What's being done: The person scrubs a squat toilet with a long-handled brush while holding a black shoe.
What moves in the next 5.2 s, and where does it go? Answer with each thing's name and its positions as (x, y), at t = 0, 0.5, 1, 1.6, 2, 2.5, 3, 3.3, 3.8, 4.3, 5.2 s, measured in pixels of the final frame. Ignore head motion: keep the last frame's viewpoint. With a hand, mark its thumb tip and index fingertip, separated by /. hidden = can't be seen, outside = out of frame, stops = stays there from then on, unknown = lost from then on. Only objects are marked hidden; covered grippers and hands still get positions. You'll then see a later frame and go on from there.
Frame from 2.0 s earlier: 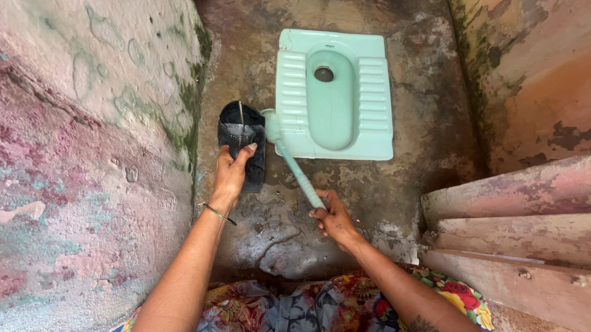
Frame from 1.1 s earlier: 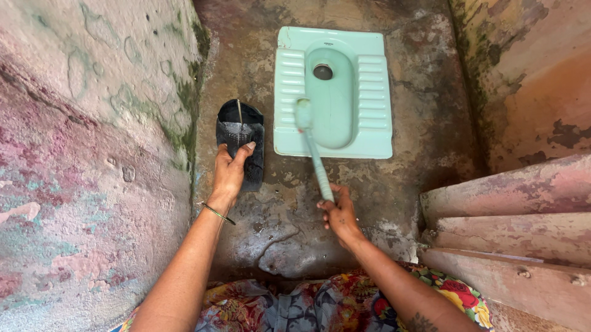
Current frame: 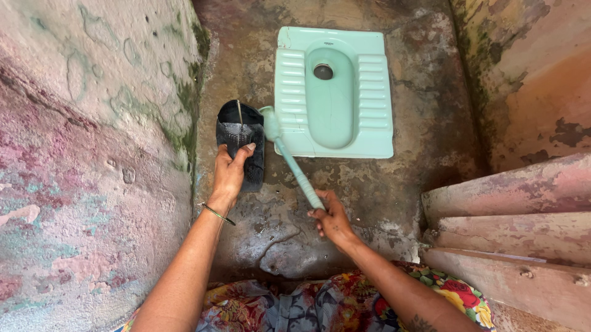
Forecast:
mint green long-handled toilet brush: (291, 162) (292, 161) (309, 158) (309, 157) (307, 157) (298, 160) (295, 159) (312, 156) (297, 160) (314, 158) (307, 158)

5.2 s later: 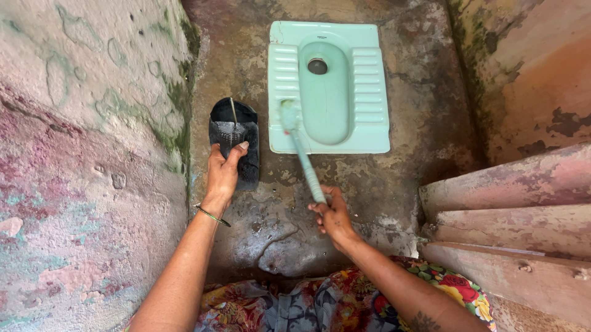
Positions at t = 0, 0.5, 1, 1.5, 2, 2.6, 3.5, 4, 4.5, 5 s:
mint green long-handled toilet brush: (303, 155) (288, 157) (288, 157) (302, 154) (314, 153) (310, 150) (289, 154) (303, 153) (311, 155) (307, 159)

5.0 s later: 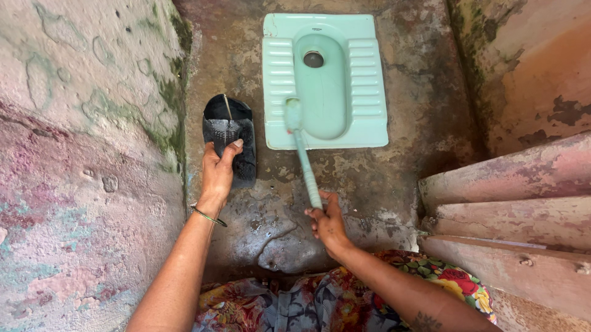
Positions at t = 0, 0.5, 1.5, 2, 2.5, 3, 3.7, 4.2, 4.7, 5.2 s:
mint green long-handled toilet brush: (303, 155) (293, 157) (307, 152) (306, 152) (286, 151) (295, 148) (291, 149) (291, 149) (301, 147) (311, 142)
right hand: (312, 212)/(316, 195) (308, 213)/(309, 195) (315, 202)/(321, 187) (317, 201)/(319, 178) (311, 203)/(311, 179) (314, 200)/(315, 177) (313, 201)/(314, 177) (313, 203)/(313, 179) (315, 201)/(317, 177) (322, 192)/(323, 172)

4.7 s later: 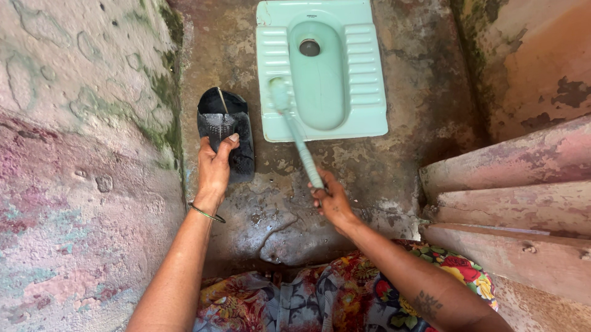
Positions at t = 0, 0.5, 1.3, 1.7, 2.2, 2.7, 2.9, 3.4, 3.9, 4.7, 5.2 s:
mint green long-handled toilet brush: (299, 140) (309, 135) (300, 137) (305, 135) (302, 133) (301, 130) (303, 132) (308, 128) (307, 129) (314, 136) (313, 138)
right hand: (315, 194)/(316, 170) (321, 185)/(322, 165) (316, 189)/(316, 167) (320, 185)/(321, 164) (318, 184)/(320, 163) (320, 182)/(322, 159) (318, 181)/(321, 157) (320, 176)/(323, 153) (320, 176)/(320, 157) (317, 186)/(323, 174) (321, 185)/(325, 175)

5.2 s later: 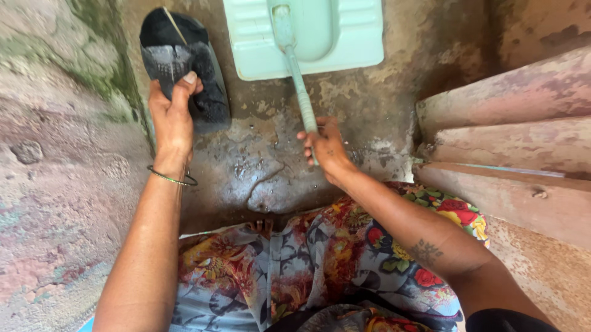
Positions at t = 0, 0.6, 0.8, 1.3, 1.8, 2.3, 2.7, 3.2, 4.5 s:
mint green long-handled toilet brush: (298, 81) (376, 44) (378, 44) (396, 39) (370, 55) (372, 50) (401, 50) (394, 37) (405, 24)
black shoe-shaped plastic container: (186, 71) (200, 83) (200, 83) (200, 83) (200, 83) (200, 83) (200, 83) (200, 83) (207, 65)
left hand: (190, 76)/(185, 75) (240, 103)/(213, 80) (348, 201)/(318, 167) (326, 290)/(327, 289) (298, 296)/(303, 292) outside outside (283, 274)/(272, 254) (208, 65)/(176, 26)
right hand: (309, 137)/(314, 125) (373, 87)/(382, 74) (372, 96)/(382, 81) (395, 83)/(403, 70) (382, 93)/(385, 81) (382, 85)/(390, 71) (402, 84)/(408, 75) (393, 83)/(406, 68) (397, 78)/(413, 62)

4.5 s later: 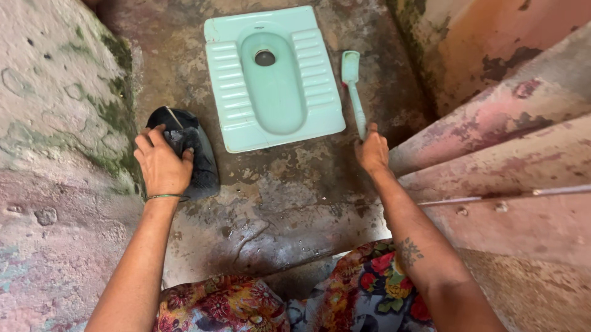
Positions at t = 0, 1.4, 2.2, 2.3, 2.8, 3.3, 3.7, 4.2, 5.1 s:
mint green long-handled toilet brush: (356, 98) (335, 96) (319, 99) (326, 97) (328, 94) (321, 99) (314, 101) (319, 98) (334, 96)
left hand: (188, 152)/(160, 126) (186, 153)/(163, 131) (188, 149)/(167, 129) (189, 148)/(167, 129) (205, 144)/(194, 134) (186, 141)/(179, 133) (186, 143)/(180, 135) stops
right hand: (358, 140)/(369, 126) (348, 142)/(354, 123) (343, 141)/(346, 124) (345, 140)/(350, 123) (345, 140)/(349, 121) (338, 139)/(344, 121) (334, 139)/(338, 122) (336, 138)/(340, 121) (341, 141)/(349, 128)

